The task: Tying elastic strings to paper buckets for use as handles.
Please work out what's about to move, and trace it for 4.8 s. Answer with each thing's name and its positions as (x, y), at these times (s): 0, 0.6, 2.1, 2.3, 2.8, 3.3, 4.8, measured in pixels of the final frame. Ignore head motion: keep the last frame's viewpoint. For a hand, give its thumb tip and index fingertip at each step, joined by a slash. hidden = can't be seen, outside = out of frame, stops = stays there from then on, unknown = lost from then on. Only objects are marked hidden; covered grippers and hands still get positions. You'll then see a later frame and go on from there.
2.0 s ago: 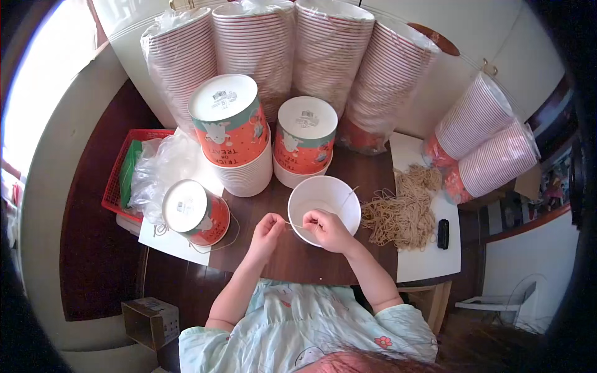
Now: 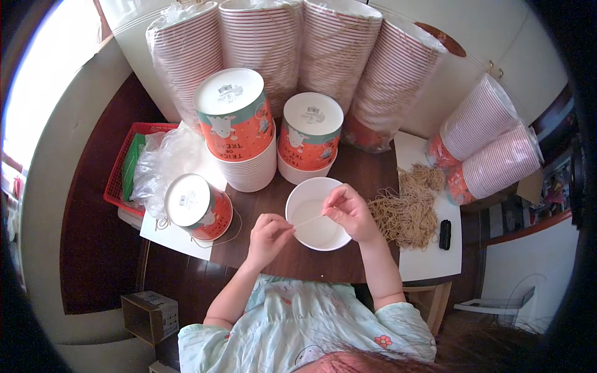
orange Halloween paper bucket: (319, 214) (319, 214) (190, 196) (198, 203) (204, 203) stops
orange Halloween paper bucket: (235, 116) (235, 116) (235, 116) (235, 116) (235, 116) (236, 112) (316, 240)
tan elastic string: (311, 220) (330, 221) hidden hidden hidden hidden hidden
left hand: (292, 232)/(288, 228) (286, 234)/(285, 231) (179, 222)/(177, 225) (189, 231)/(183, 227) (199, 175)/(176, 154) (225, 119)/(212, 106) (285, 250)/(287, 247)
right hand: (326, 212)/(332, 203) (336, 210)/(344, 202) (225, 250)/(217, 245) (228, 251)/(221, 246) (252, 267)/(247, 261) (280, 265)/(278, 261) (365, 200)/(366, 196)

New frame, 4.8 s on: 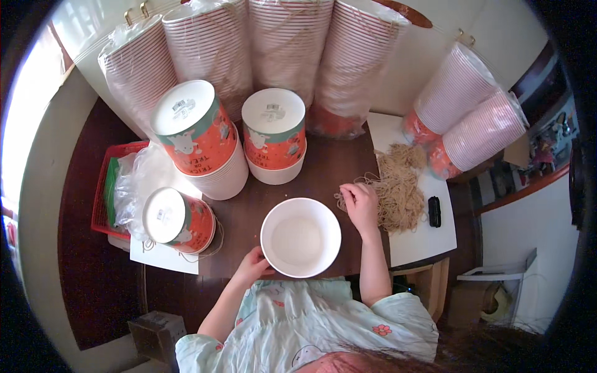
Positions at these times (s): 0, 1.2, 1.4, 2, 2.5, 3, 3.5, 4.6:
orange Halloween paper bucket: (300, 238) (305, 232) (309, 228) (284, 251) (283, 256) (298, 276) (299, 278) (280, 214)
left hand: (270, 253)/(272, 249) (257, 230)/(261, 222) (255, 236)/(258, 226) (260, 218)/(254, 215) (258, 221)/(252, 218) (283, 251)/(278, 249) (284, 252)/(279, 248) (259, 235)/(250, 241)
right hand: (343, 191)/(343, 187) (362, 259)/(347, 200) (344, 269)/(342, 191) (311, 286)/(306, 217) (313, 287)/(304, 222) (294, 249)/(289, 243) (292, 250)/(295, 246) (319, 210)/(316, 197)

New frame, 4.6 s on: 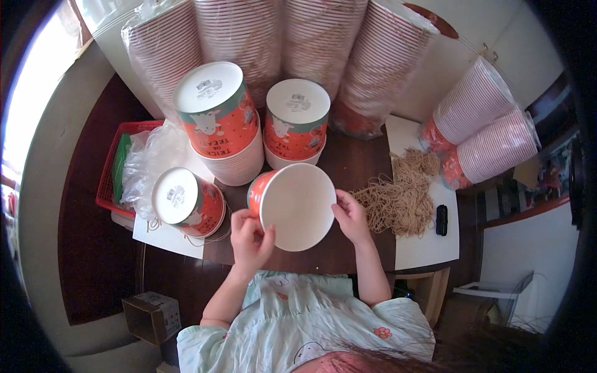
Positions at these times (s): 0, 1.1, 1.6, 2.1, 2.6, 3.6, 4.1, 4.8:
orange Halloween paper bucket: (293, 206) (307, 263) (309, 262) (310, 255) (316, 246) (316, 223) (318, 218) (318, 218)
tan elastic string: hidden hidden hidden hidden hidden (377, 186) (359, 179) (319, 208)
left hand: (272, 224)/(262, 230) (306, 241)/(310, 233) (302, 247)/(312, 236) (290, 206)/(293, 200) (279, 201)/(277, 194) (300, 192)/(302, 183) (337, 212)/(344, 192) (303, 219)/(296, 216)
right hand: (332, 205)/(330, 192) (315, 241)/(319, 237) (314, 244)/(320, 243) (322, 222)/(319, 217) (359, 187)/(361, 186) (384, 173)/(384, 174) (382, 180)/(379, 176) (373, 177)/(386, 166)

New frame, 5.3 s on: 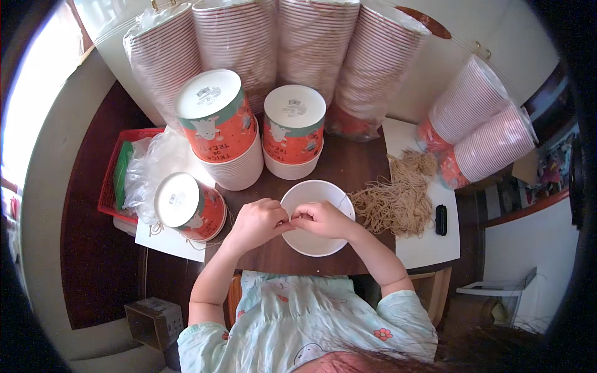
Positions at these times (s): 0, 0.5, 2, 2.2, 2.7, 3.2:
tan elastic string: (292, 220) (285, 219) (292, 209) (290, 214) stops
left hand: (290, 228)/(284, 220) (274, 223)/(275, 217) (287, 214)/(288, 211) (288, 218)/(289, 215) (284, 212)/(285, 207) (285, 216)/(286, 216)
right hand: (292, 223)/(294, 220) (292, 217)/(292, 216) (297, 213)/(295, 204) (300, 212)/(295, 210) (305, 215)/(290, 209) (298, 214)/(295, 208)

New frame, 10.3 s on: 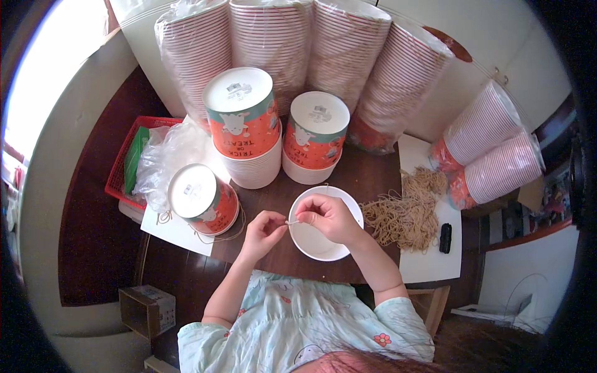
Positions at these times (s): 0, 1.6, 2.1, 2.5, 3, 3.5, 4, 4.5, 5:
orange Halloween paper bucket: (326, 224) (326, 224) (326, 229) (329, 241) (339, 242) (341, 224) stops
tan elastic string: (293, 222) (298, 224) (332, 225) (327, 260) (397, 257) (390, 236) (339, 215) (338, 220) (321, 231)
left hand: (285, 227)/(282, 220) (282, 227)/(281, 225) (277, 231)/(278, 228) (289, 229)/(285, 226) (340, 210)/(343, 198) (308, 223)/(302, 215) (311, 239)/(316, 223) (322, 245)/(325, 232) (307, 238)/(308, 233)
right hand: (298, 216)/(298, 215) (308, 215)/(307, 213) (337, 225)/(339, 220) (330, 242)/(335, 232) (457, 258)/(462, 251) (398, 216)/(403, 213) (334, 217)/(333, 213) stops

